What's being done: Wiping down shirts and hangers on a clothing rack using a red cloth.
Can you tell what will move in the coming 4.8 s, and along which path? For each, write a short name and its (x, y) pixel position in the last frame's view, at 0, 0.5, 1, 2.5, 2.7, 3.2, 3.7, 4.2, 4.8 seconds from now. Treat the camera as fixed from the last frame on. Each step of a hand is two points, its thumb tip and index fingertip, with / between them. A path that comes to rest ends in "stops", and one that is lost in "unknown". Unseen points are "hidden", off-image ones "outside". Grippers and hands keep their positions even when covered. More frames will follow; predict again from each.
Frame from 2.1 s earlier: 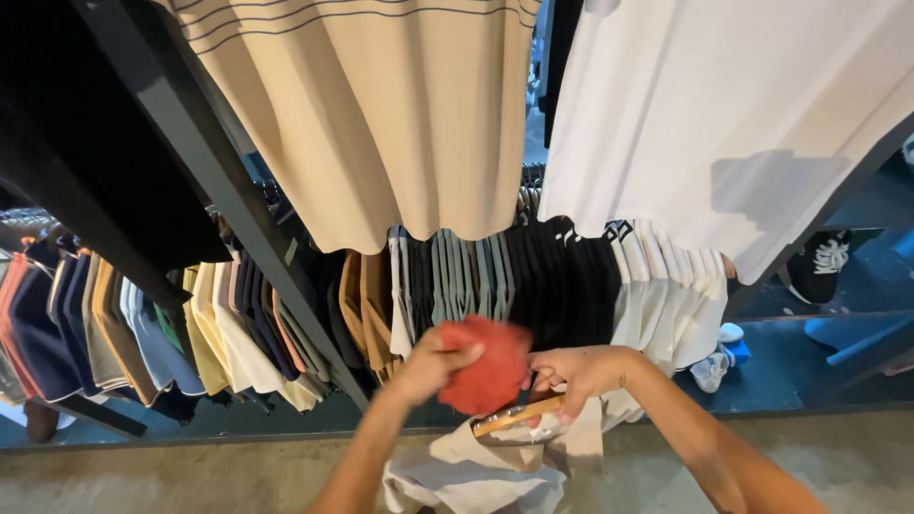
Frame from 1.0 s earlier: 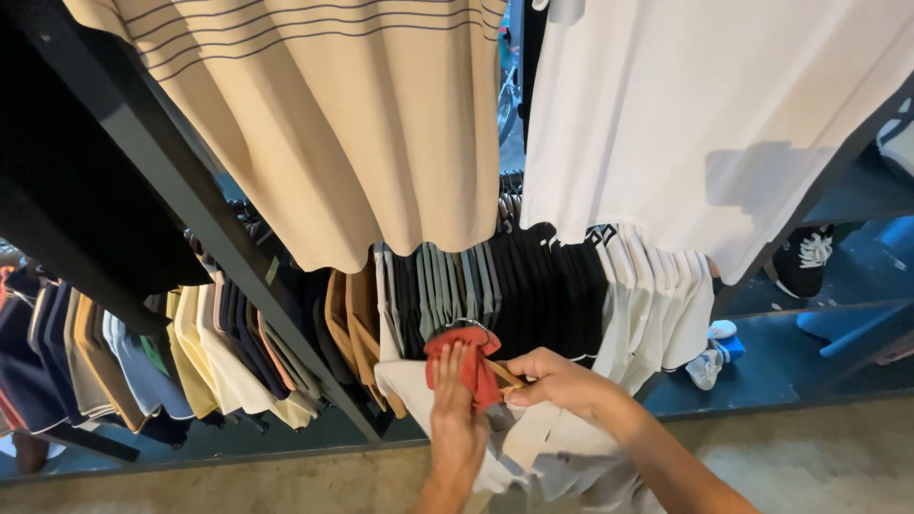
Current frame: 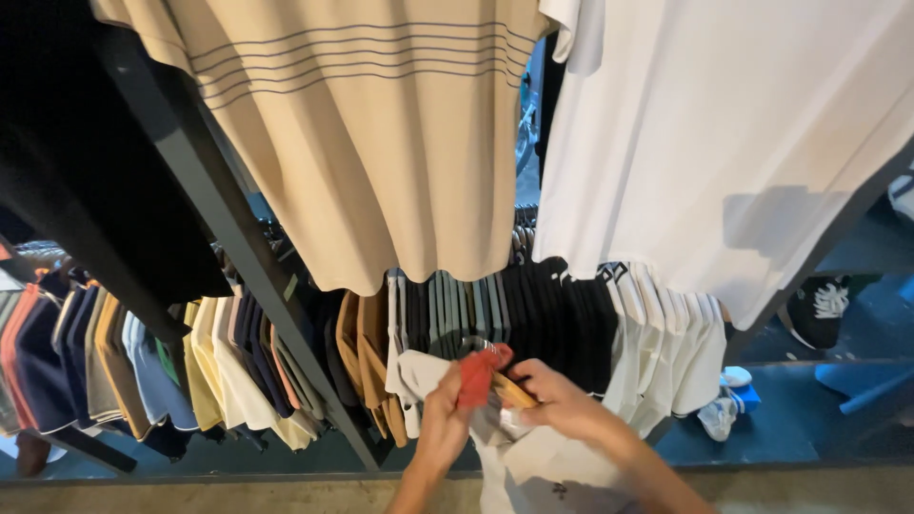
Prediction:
red cloth: (481, 373) (464, 443) (526, 412) (442, 405) (378, 384) (446, 465) (390, 438) (369, 393) (356, 357)
cream polo shirt on wooden hanger: (521, 450) (582, 460) (525, 473) (523, 455) (513, 449) (427, 431) (398, 417) (390, 380) (380, 384)
left hand: (475, 382)/(489, 359) (482, 416)/(495, 419) (492, 400)/(516, 409) (444, 419)/(451, 399) (392, 390)/(381, 363) (484, 470)/(445, 443) (409, 460)/(393, 438) (384, 417)/(363, 407) (368, 377)/(359, 374)
right hand: (521, 418)/(509, 381) (557, 462)/(534, 445) (555, 439)/(532, 418) (541, 430)/(575, 421) (537, 418)/(550, 422) (431, 425)/(421, 413) (381, 409)/(376, 388) (369, 320)/(357, 299) (331, 249)/(330, 225)

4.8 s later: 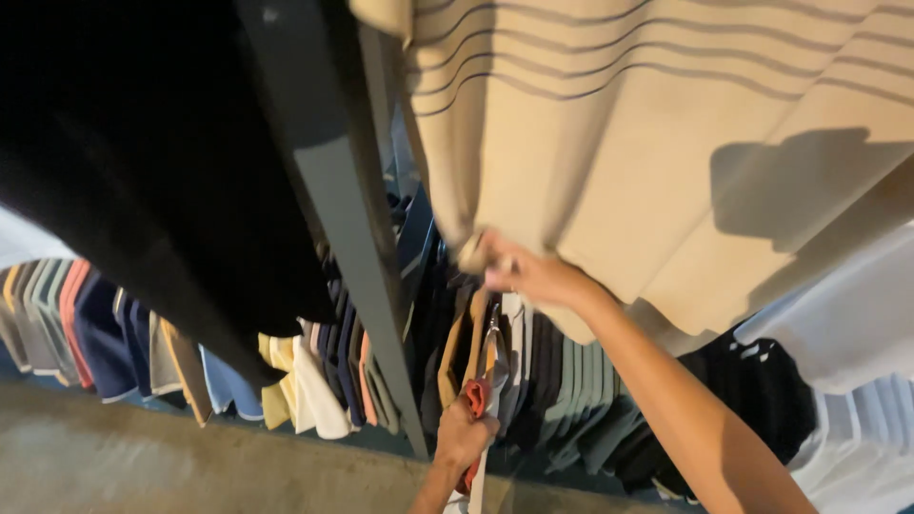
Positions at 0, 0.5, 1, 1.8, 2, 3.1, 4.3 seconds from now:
red cloth: (476, 397) (491, 299) (494, 295) (505, 330) (506, 352) (573, 498) outside
cream polo shirt on wooden hanger: (483, 414) (504, 361) (504, 359) (510, 406) stops
cream polo shirt on wooden hanger: (520, 348) (520, 348) (520, 348) (517, 375) (522, 390) outside outside
beige polo shirt with dark stripes: (636, 150) (743, 47) (788, 12) hidden hidden hidden hidden
left hand: (490, 426)/(478, 418) (504, 319)/(495, 298) (499, 305)/(486, 286) (520, 292)/(509, 282) (520, 312)/(518, 303) (595, 492)/(572, 462) outside
right hand: (489, 284)/(481, 243) (514, 204)/(518, 155) (513, 220)/(507, 176) (513, 271)/(515, 273) (506, 274)/(520, 268) (575, 445)/(573, 419) outside

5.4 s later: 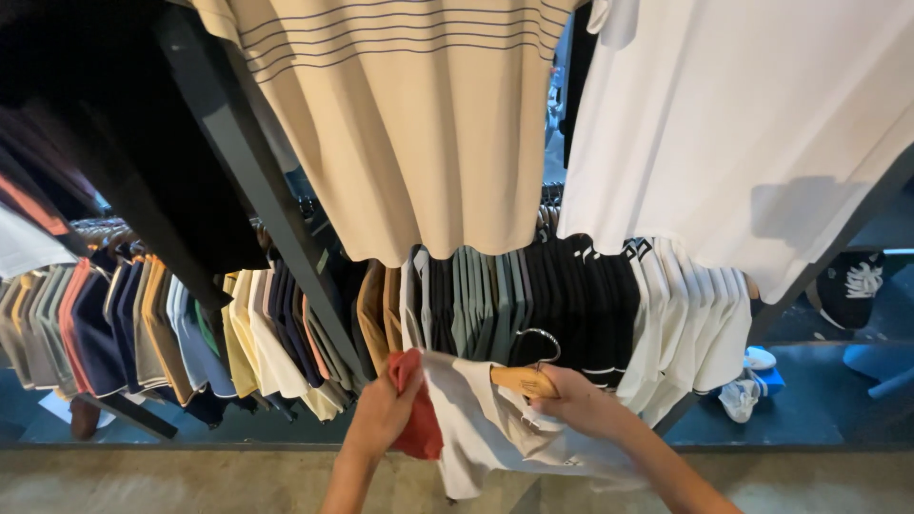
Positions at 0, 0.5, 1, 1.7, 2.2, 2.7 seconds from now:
red cloth: (414, 407) (455, 353) (519, 380) (422, 366) (470, 351) (494, 325)
cream polo shirt on wooden hanger: (500, 425) (534, 446) (498, 422) (509, 418) (527, 418) (568, 439)
left hand: (420, 372)/(408, 370) (458, 357)/(447, 333) (501, 377)/(521, 356) (415, 367)/(402, 333) (498, 362)/(498, 334) (476, 330)/(486, 317)
right hand: (529, 402)/(526, 392) (521, 423)/(509, 408) (519, 395)/(509, 385) (526, 368)/(507, 336) (506, 358)/(499, 315) (544, 397)/(520, 369)

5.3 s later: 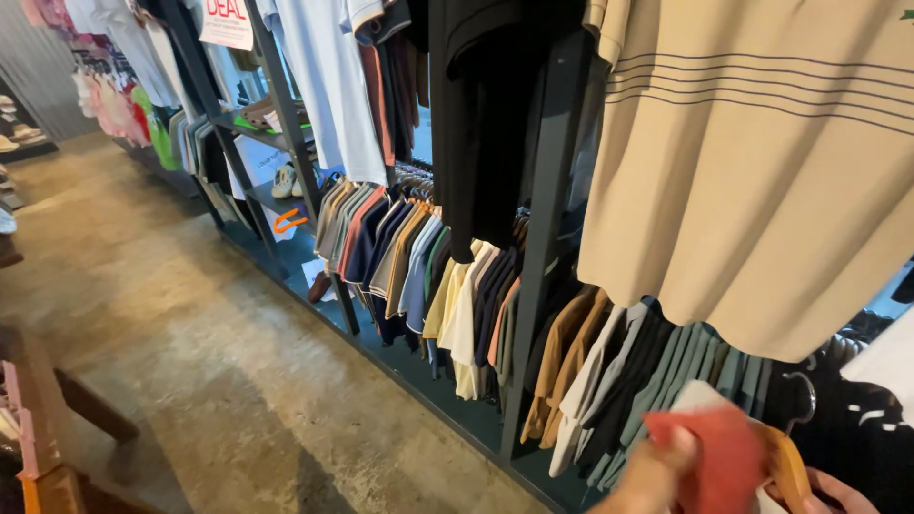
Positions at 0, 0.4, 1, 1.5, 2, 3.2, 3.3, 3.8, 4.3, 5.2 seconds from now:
red cloth: (710, 457) (769, 448) (668, 448) (636, 372) (566, 496) (458, 479) (460, 482) (484, 444) (512, 399) (602, 321)
cream polo shirt on wooden hanger: hidden hidden outside outside outside (512, 463) (511, 462) (524, 431) (540, 394) (573, 353)
left hand: (686, 436)/(702, 443) (763, 452)/(749, 469) (667, 408)/(681, 427) (616, 400)/(652, 389) (598, 495)/(582, 502) (469, 464)/(461, 484) (472, 481)/(458, 488) unknown

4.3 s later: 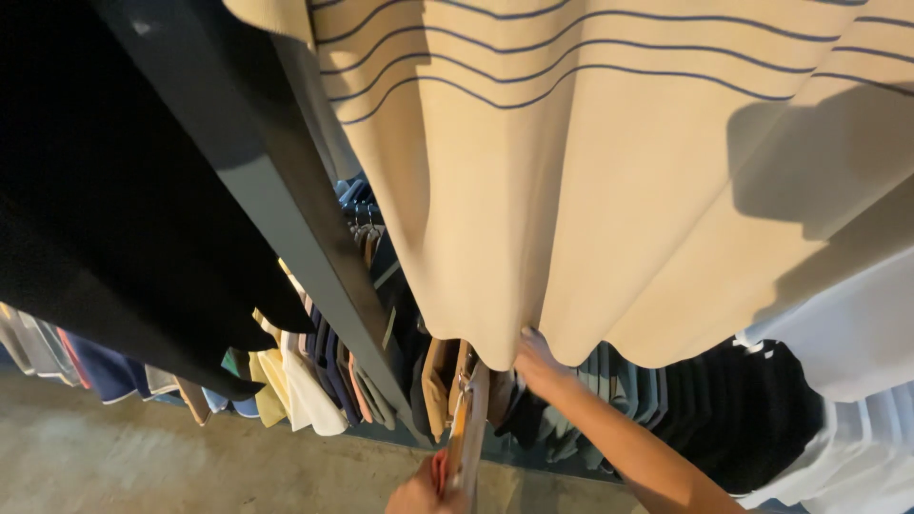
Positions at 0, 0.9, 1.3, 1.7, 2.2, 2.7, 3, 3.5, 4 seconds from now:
red cloth: (440, 468) (486, 296) (475, 311) (473, 390) (464, 422) (474, 436) (566, 471) outside outside
cream polo shirt on wooden hanger: (468, 443) (483, 379) (486, 397) stops
light grey polo shirt on wooden hanger: (528, 366) (528, 366) (500, 384) (502, 398) (512, 463) (524, 512) outside outside outside
beige polo shirt with dark stripes: (586, 157) (738, 103) (654, 220) stops
left hand: (459, 471)/(455, 469) (499, 312)/(475, 302) (490, 314)/(467, 326) (439, 345)/(449, 339) (452, 400)/(456, 392) (468, 424)/(458, 401) (581, 501)/outside outside outside
right hand: (486, 329)/(502, 314) (498, 244)/(513, 219) (503, 296)/(500, 287) (470, 320)/(477, 295) (515, 415)/(520, 409) (540, 497)/(544, 461) outside outside outside

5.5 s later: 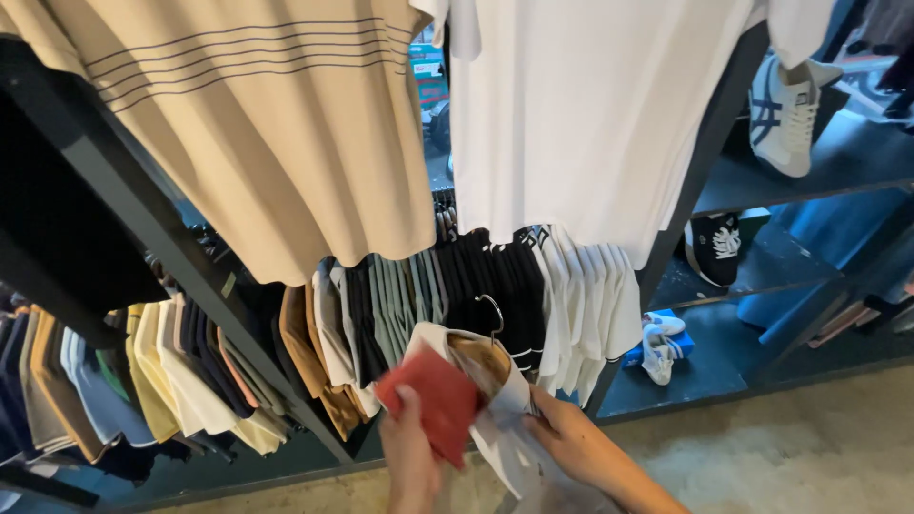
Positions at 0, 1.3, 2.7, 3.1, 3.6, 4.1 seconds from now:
red cloth: (433, 400) (455, 339) (425, 412) (355, 412) (331, 374) (331, 325)
light grey polo shirt on wooden hanger: (507, 435) (475, 469) (449, 413) (395, 436) (350, 409) (347, 374)
beige polo shirt with dark stripes: (278, 128) (278, 128) (278, 128) (278, 128) (278, 128) (308, 108)
left hand: (403, 384)/(422, 382) (460, 358)/(465, 359) (464, 389)/(465, 400) (382, 401)/(374, 404) (361, 381)/(346, 386) (355, 332)/(347, 332)
right hand: (525, 419)/(511, 403) (502, 448)/(490, 439) (476, 451)/(474, 407) (415, 447)/(416, 419) (325, 333)/(309, 316) (302, 240)/(312, 219)

